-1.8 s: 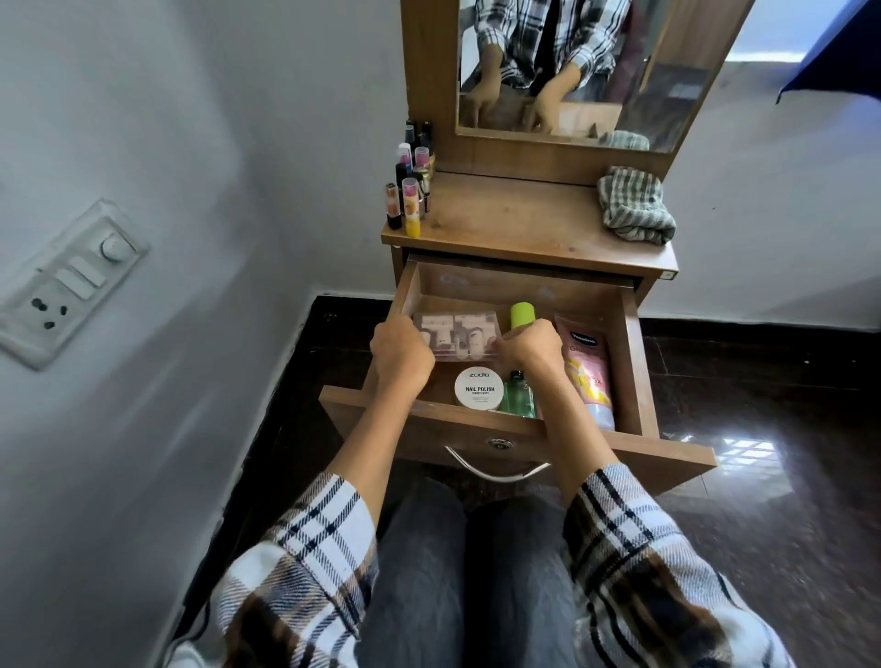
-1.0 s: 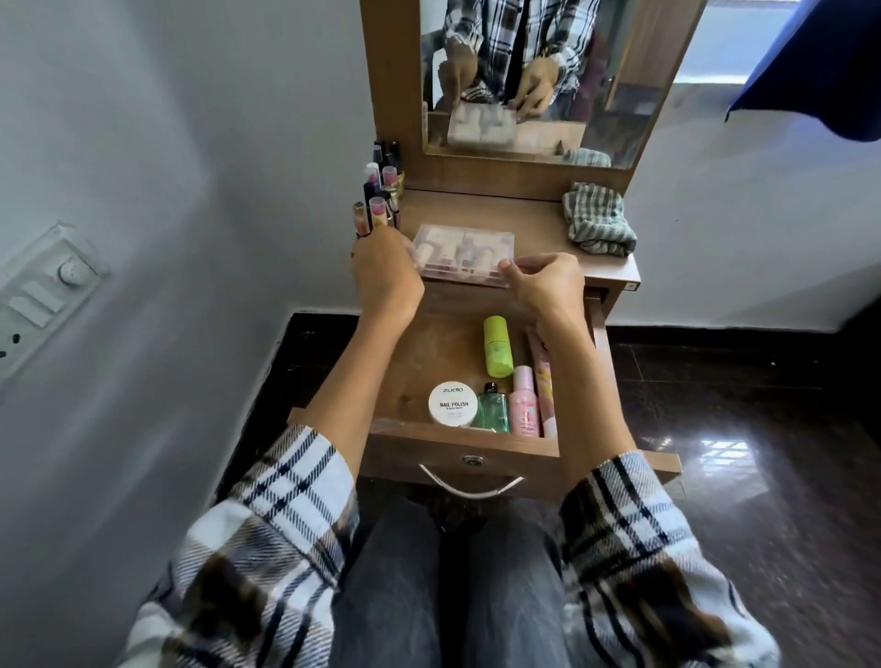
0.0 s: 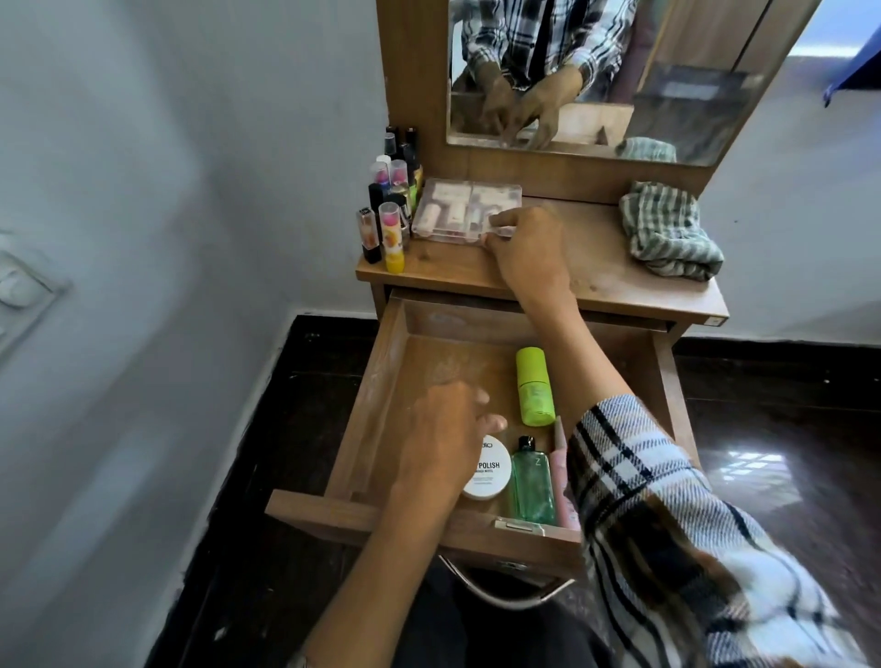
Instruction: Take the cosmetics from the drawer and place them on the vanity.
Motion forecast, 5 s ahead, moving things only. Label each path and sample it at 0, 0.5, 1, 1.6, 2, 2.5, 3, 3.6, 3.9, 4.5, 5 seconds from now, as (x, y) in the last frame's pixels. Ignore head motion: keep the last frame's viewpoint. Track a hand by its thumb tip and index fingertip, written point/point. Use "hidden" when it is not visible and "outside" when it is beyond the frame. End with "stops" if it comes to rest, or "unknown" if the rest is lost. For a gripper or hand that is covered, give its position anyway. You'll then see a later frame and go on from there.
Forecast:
round white jar: (485, 467) (485, 466) (489, 470) (487, 468) (487, 455) (466, 389) (458, 265) (446, 249) (444, 246) (444, 256) (444, 256)
pink tube with white cap: hidden hidden (607, 446) (613, 443) (609, 436) (630, 289) (563, 235) (559, 235) (568, 241) stops
lime green bottle: (534, 386) (534, 386) (534, 386) (534, 386) (534, 386) (534, 386) (534, 386) (534, 386) (534, 386) (534, 386) (504, 391)
left hand: (502, 414)/(481, 392) (508, 458)/(486, 412) (512, 499)/(487, 434) (484, 496)/(483, 433) (492, 490)/(481, 419) (498, 412)/(448, 356) (484, 278)/(452, 269) (462, 265)/(439, 241) (467, 265)/(438, 238) (509, 396)/(466, 399) (523, 393)/(480, 392)
right hand: (489, 229)/(496, 214) (489, 229)/(500, 206) (608, 429)/(613, 412) (626, 461)/(633, 446) (614, 464)/(638, 453) (617, 322)/(667, 299) (577, 250)/(583, 238) (552, 241)/(579, 233) (551, 233)/(601, 224) (560, 452)/(599, 432) (556, 468)/(589, 468)

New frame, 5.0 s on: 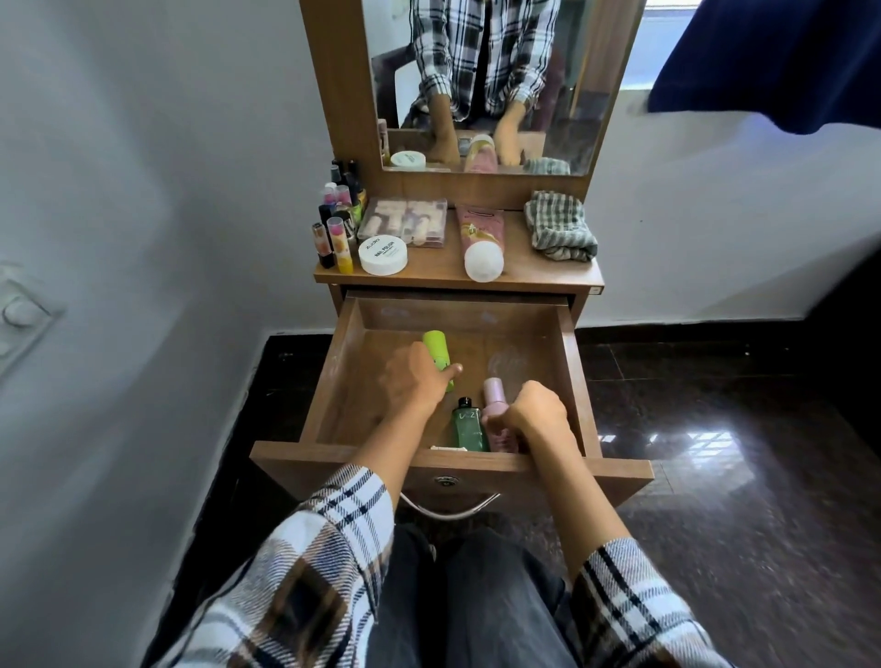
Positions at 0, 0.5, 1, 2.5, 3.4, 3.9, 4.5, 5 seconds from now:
lime green bottle: (438, 357) (431, 357) (375, 242) (383, 216) stops
pink bottle with pale cap: (498, 416) (508, 399) (471, 321) (418, 212) stops
clear green bottle with black cap: (468, 426) (468, 426) (468, 426) (468, 426) (465, 421) (471, 418) (441, 249) (430, 241)
left hand: (459, 362)/(425, 366) (446, 365)/(419, 370) (391, 259)/(369, 252) (416, 261)/(400, 243) (464, 438)/(444, 427) (443, 429)/(455, 419) (424, 385)/(427, 381) (430, 379)/(427, 363)
right hand: (487, 417)/(515, 416) (494, 391)/(518, 394) (455, 331)/(477, 312) (450, 269)/(437, 236) (472, 436)/(487, 431) (462, 415)/(490, 424) (443, 256)/(454, 228) (453, 241)/(447, 219)

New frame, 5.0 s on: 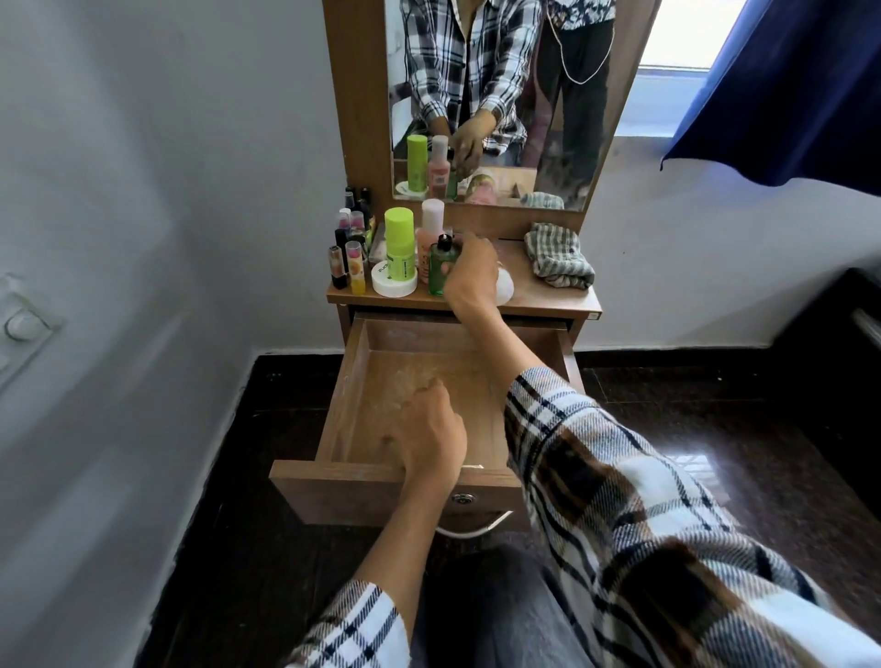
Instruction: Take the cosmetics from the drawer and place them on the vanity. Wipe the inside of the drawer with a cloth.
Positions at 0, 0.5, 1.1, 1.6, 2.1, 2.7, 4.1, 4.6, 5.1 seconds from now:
checked cloth: (557, 255) (557, 255) (558, 250) (596, 264) (574, 390) (505, 450) (528, 331) (451, 346) (425, 335)
left hand: (442, 398)/(439, 382) (446, 401)/(440, 389) (544, 313)/(543, 304) (568, 277)/(559, 286) (569, 387)/(577, 392) (497, 442)/(510, 449) (388, 377)/(403, 380) (401, 385)/(411, 401) (393, 380)/(367, 375)
right hand: (464, 267)/(457, 246) (488, 259)/(485, 215) (549, 274)/(558, 253) (635, 259)/(608, 269) (665, 353)/(573, 359) (524, 425)/(530, 376) (504, 360)/(542, 323) (420, 343)/(433, 309) (423, 339)/(403, 304)

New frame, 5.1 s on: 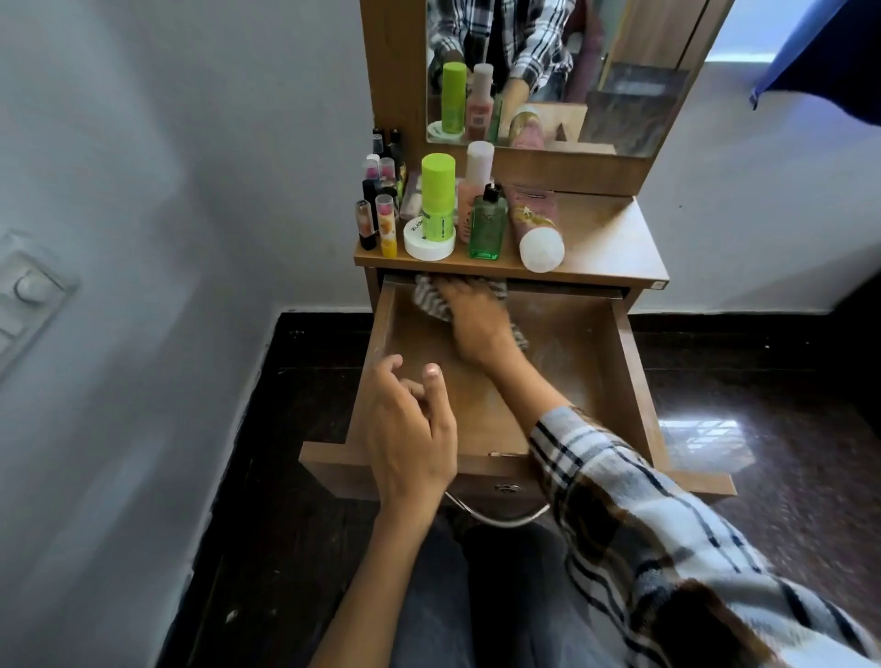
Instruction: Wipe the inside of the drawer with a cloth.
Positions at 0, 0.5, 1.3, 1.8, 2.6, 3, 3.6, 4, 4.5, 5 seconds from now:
checked cloth: (461, 303) (527, 304) (574, 300) (525, 313) (510, 307) (473, 305) (487, 305) (530, 333) (514, 362) (376, 317)
left hand: (434, 362)/(403, 353) (422, 369)/(397, 356) (431, 388)/(390, 358) (437, 385)/(389, 352) (445, 381)/(390, 350) (445, 380)/(391, 350) (447, 381)/(393, 354) (445, 381)/(389, 355) (434, 383)/(386, 352) (405, 409)/(368, 354)
right hand: (459, 307)/(437, 267) (508, 306)/(503, 288) (569, 304)/(559, 294) (511, 315)/(504, 275) (492, 342)/(470, 300) (457, 339)/(435, 323) (469, 319)/(466, 314) (517, 323)/(518, 320) (522, 336)/(505, 331) (359, 324)/(350, 327)

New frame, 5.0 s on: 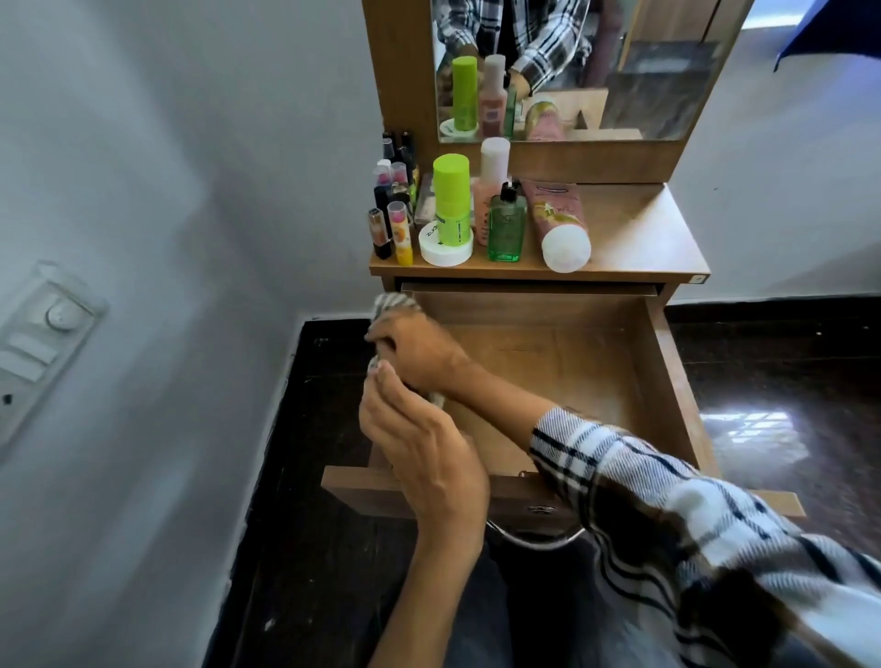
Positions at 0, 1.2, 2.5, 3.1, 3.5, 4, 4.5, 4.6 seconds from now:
checked cloth: (395, 328) (379, 359) (403, 339) (403, 359) (428, 352) (418, 355) (416, 410) (414, 399)
left hand: (428, 425)/(386, 370) (421, 417)/(380, 360) (428, 419)/(393, 362) (434, 416)/(394, 360) (431, 420)/(393, 360) (426, 411)/(401, 359) (329, 420)/(304, 370) (333, 423)/(314, 365)
right hand: (377, 336)/(369, 339) (390, 380)/(378, 368) (413, 331)/(409, 321) (403, 386)/(401, 378) (422, 337)/(423, 334) (412, 341)/(416, 338) (409, 395)/(406, 393) (404, 375)/(407, 371)

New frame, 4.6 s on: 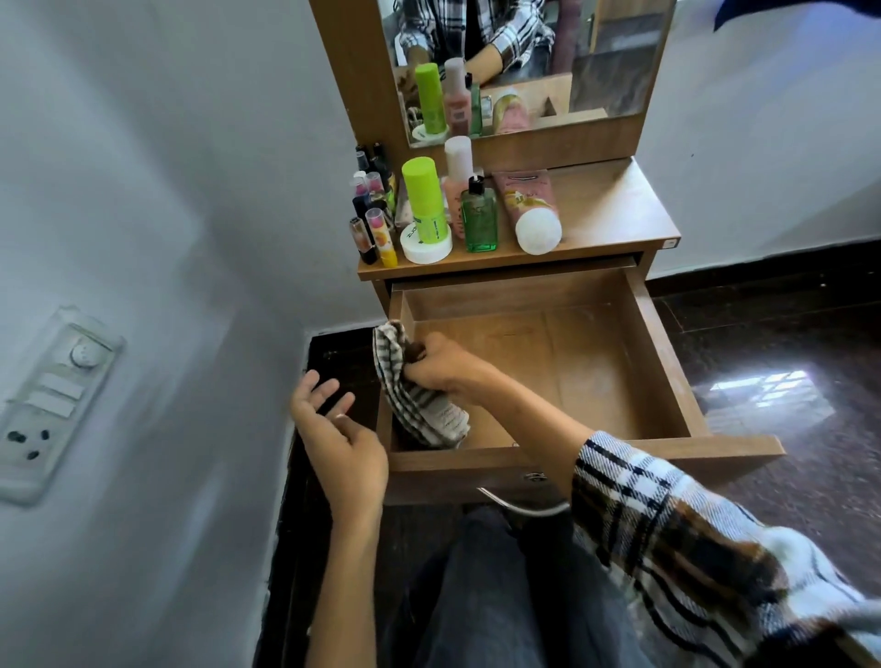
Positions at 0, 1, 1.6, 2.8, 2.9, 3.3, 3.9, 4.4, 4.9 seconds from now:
checked cloth: (413, 391) (502, 356) (569, 352) (651, 305) (661, 334) (647, 328) (650, 332) (694, 397) (657, 378)
left hand: (337, 420)/(314, 368) (448, 367)/(443, 345) (564, 321)/(588, 332) (657, 333)/(643, 270) (674, 362)/(660, 299) (701, 340)/(655, 297) (681, 344)/(659, 298) (681, 396)/(693, 384) (575, 388)/(583, 379)
right hand: (401, 370)/(404, 366) (506, 323)/(490, 329) (639, 385)/(595, 324) (718, 412)/(697, 377) (720, 414)/(698, 388) (716, 409)/(727, 439) (717, 409)/(735, 369) (680, 366)/(665, 346) (656, 369)/(648, 344)

